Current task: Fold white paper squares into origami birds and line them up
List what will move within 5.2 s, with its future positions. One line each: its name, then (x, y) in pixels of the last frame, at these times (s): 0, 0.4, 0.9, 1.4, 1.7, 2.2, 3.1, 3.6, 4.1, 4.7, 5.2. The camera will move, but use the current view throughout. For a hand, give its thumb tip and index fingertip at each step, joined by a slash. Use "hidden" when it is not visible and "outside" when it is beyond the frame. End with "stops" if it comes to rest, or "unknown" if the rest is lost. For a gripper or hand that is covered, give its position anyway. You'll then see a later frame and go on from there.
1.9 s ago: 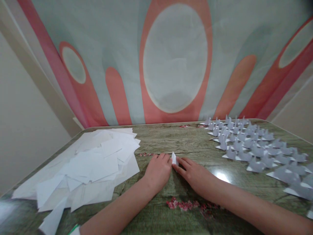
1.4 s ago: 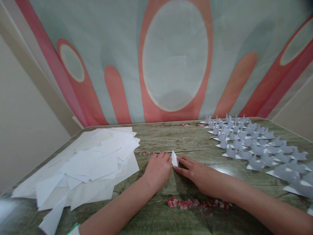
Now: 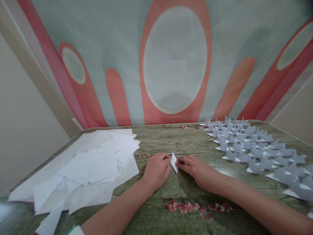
left hand: (169, 165)/(173, 162) (168, 163)/(170, 163) (168, 162)/(170, 163) (169, 163)/(171, 162) (169, 162)/(173, 163) (171, 163)/(178, 160) (173, 171)/(179, 164) (179, 178)/(179, 164) (181, 179)/(179, 165) (182, 181)/(179, 166) (181, 178)/(179, 168)
right hand: (190, 172)/(175, 166) (188, 171)/(175, 165) (184, 170)/(175, 165) (185, 169)/(175, 166) (185, 169)/(175, 165) (185, 169)/(175, 165) (185, 168)/(175, 166) (189, 164)/(178, 165) (184, 167)/(175, 162) (185, 166)/(174, 163) (179, 163)/(178, 160)

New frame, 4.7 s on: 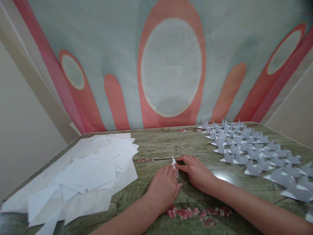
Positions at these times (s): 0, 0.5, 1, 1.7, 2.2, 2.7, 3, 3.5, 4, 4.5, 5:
folded white origami paper: (175, 165) (175, 166) (174, 168) (180, 163) (179, 165) (179, 165) (179, 165) (180, 166) (177, 163) (175, 159) (174, 159)
left hand: (181, 185)/(178, 169) (180, 183)/(178, 172) (174, 168)/(171, 164) (181, 159)/(180, 160) (181, 161)/(180, 162) (181, 160)/(177, 163) (177, 156)/(175, 160) (180, 160)/(177, 160) (180, 158)/(176, 162) (177, 155)/(175, 159) (176, 154)/(174, 158)
right hand: (184, 170)/(173, 167) (178, 167)/(177, 164) (179, 166)/(179, 167) (182, 161)/(180, 163) (181, 162)/(179, 164) (181, 162)/(180, 165) (181, 163)/(180, 166) (182, 163)/(181, 166) (180, 165)/(182, 170) (179, 166)/(180, 172) (179, 165)/(179, 166)

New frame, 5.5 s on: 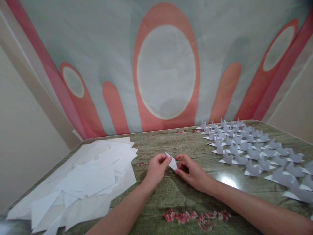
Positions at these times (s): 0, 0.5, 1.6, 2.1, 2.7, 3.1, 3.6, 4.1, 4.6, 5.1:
left hand: (172, 158)/(171, 162) (174, 160)/(174, 160) (178, 165)/(175, 162) (178, 169)/(179, 157) (177, 165)/(178, 162) (176, 163)/(177, 163) (174, 162)/(170, 158) (170, 158)/(167, 153) stops
right hand: (177, 171)/(176, 161) (178, 162)/(179, 165) (178, 162)/(178, 169) (180, 158)/(179, 164) (180, 158)/(180, 167) (177, 164)/(177, 166) (176, 167)/(177, 171) (179, 163)/(180, 165) (174, 169)/(176, 167) (175, 167)/(176, 168)

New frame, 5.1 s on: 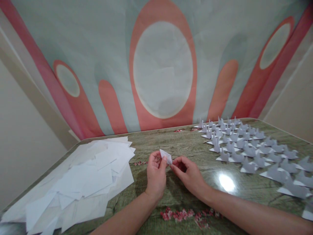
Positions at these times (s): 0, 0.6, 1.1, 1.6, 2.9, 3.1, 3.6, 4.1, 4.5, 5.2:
folded white origami paper: (166, 157) (165, 157) (168, 158) (171, 159) (172, 169) (173, 170) (173, 170) (172, 169) stops
left hand: (166, 157)/(163, 154) (165, 156)/(161, 153) (169, 158)/(165, 154) (171, 159)/(167, 155) (171, 169)/(173, 164) (171, 169)/(173, 166) (171, 173)/(172, 172) (170, 182)/(173, 173) (168, 181)/(173, 172) (171, 180)/(171, 172)
right hand: (172, 166)/(173, 167) (170, 169)/(172, 167) (171, 166)/(172, 171) (174, 165)/(175, 172) (179, 170)/(177, 168) (180, 170)/(177, 169) (178, 173)/(176, 175) (177, 176)/(177, 177) (180, 168)/(175, 168) (177, 173)/(174, 169)

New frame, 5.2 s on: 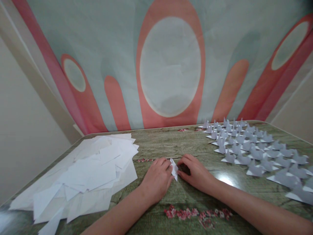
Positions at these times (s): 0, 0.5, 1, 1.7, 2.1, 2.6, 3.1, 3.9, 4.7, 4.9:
left hand: (175, 178)/(175, 170) (174, 183)/(178, 169) (171, 188)/(178, 181) (173, 176)/(173, 177) (172, 175)/(174, 173) (172, 170)/(174, 171) (172, 170)/(171, 167) (171, 171)/(171, 161) (174, 184)/(178, 169) (178, 190)/(178, 170)
right hand: (181, 171)/(178, 168) (179, 173)/(176, 174) (179, 174)/(176, 173) (179, 177)/(178, 176) (178, 173)/(176, 173) (177, 168)/(178, 172) stops

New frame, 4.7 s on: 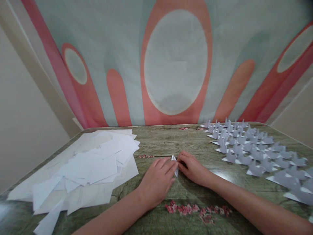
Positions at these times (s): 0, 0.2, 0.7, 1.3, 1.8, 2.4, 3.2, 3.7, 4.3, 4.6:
left hand: (175, 180)/(180, 166) (180, 186)/(180, 167) (182, 191)/(177, 167) (183, 191)/(178, 167) (183, 192)/(178, 167) (183, 189)/(175, 168) (172, 171)/(174, 165) (172, 171)/(173, 160) (174, 172)/(172, 169) (174, 171)/(172, 160)
right hand: (178, 164)/(179, 167) (178, 163)/(179, 167) (178, 163)/(179, 167) (178, 162)/(181, 166) (182, 173)/(175, 168) (183, 173)/(178, 170) (179, 167)/(178, 164) stops

